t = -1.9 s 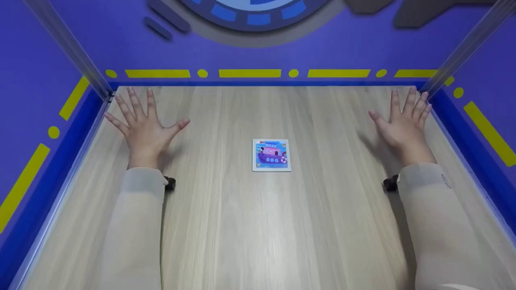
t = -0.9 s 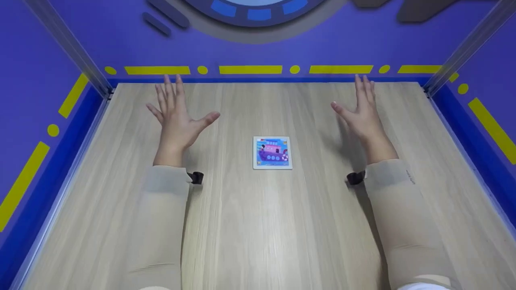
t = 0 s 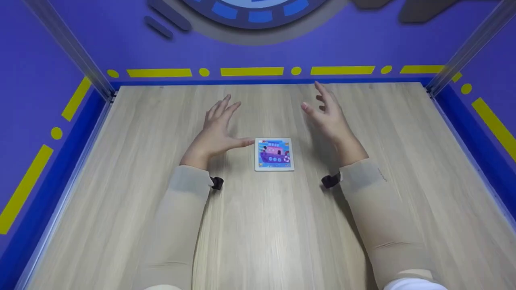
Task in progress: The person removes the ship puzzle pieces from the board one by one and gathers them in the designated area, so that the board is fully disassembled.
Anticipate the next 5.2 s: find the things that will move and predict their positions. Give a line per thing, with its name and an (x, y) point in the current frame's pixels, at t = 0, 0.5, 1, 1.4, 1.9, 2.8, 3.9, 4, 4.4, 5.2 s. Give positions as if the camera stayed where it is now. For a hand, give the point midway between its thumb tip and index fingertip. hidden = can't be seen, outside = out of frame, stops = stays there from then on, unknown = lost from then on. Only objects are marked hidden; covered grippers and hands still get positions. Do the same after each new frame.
left hand: (251, 125) (258, 138) (262, 150) (263, 156) stops
right hand: (311, 96) (295, 106) (276, 123) (273, 145) (270, 149) (271, 149) (272, 151) (273, 151) (272, 151) (270, 154)

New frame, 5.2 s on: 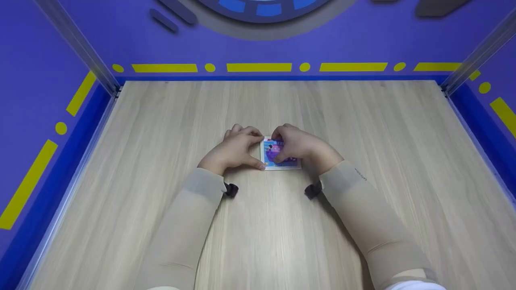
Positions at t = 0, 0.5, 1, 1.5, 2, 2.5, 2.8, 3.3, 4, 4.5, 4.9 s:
light blue corner puzzle piece with white and black marks: (269, 144) (269, 144) (269, 144) (269, 144) (269, 144) (269, 143) (269, 143) (269, 142) (289, 117) (313, 109) (324, 113)
right hand: (276, 153) (274, 148) (271, 146) (269, 145) (272, 149) (272, 148) (273, 145) (274, 143) (294, 118) (320, 109) (331, 112)

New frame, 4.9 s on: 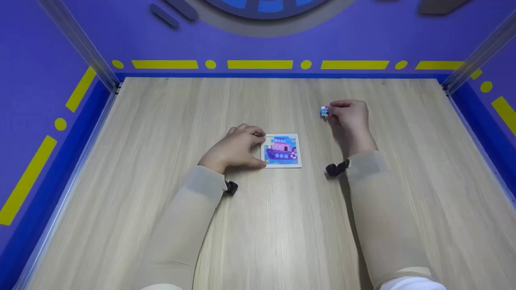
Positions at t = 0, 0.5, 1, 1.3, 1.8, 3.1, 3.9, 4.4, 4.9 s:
right hand: (332, 110) (333, 113) (333, 112) (326, 110) (300, 116) (277, 147) (279, 145) (286, 142) (287, 143)

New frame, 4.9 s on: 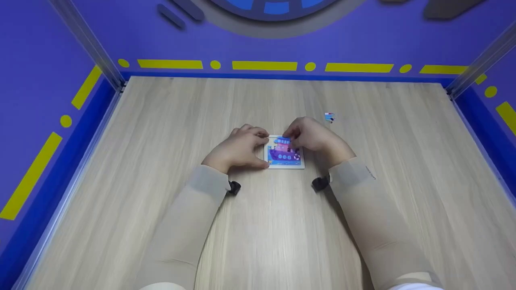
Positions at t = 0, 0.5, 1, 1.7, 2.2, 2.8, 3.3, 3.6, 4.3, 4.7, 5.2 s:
blue and pink puzzle piece with cabin windows: (283, 142) (283, 141) (282, 141) (314, 109) (339, 100) (348, 110) (347, 115) stops
right hand: (290, 144) (289, 143) (288, 143) (319, 110) (345, 101) (355, 112) (355, 116) (355, 119) (319, 116) (298, 143) (295, 149)

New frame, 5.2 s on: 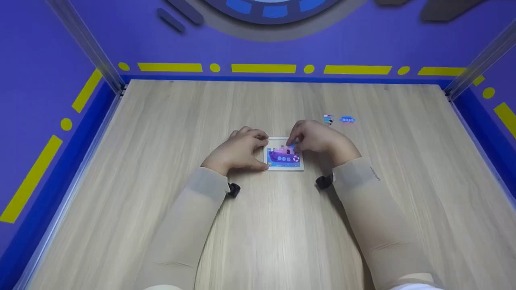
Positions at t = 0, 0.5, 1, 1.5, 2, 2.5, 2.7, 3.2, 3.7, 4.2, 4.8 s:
blue sky corner puzzle piece: (293, 146) (293, 145) (292, 142) (293, 143) (296, 136) (324, 115) (337, 114) (363, 112) (366, 118) stops
right hand: (294, 151) (295, 150) (295, 146) (295, 141) (301, 134) (329, 115) (342, 113) (367, 110) (371, 115) (372, 118) (355, 104)

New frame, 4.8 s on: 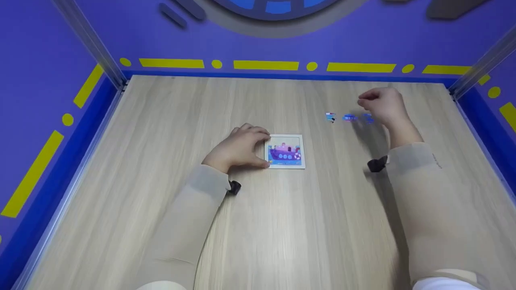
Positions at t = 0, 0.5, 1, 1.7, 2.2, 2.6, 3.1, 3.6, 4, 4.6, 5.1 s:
purple and blue puzzle piece with ship's bow: (275, 152) (275, 152) (275, 152) (275, 152) (275, 152) (276, 152) (275, 151) (275, 151) (275, 150) (291, 136) (323, 118)
right hand: (358, 103) (317, 109) (295, 121) (282, 142) (281, 151) (281, 153) (281, 154) (281, 153) (280, 152) (298, 138) (328, 119)

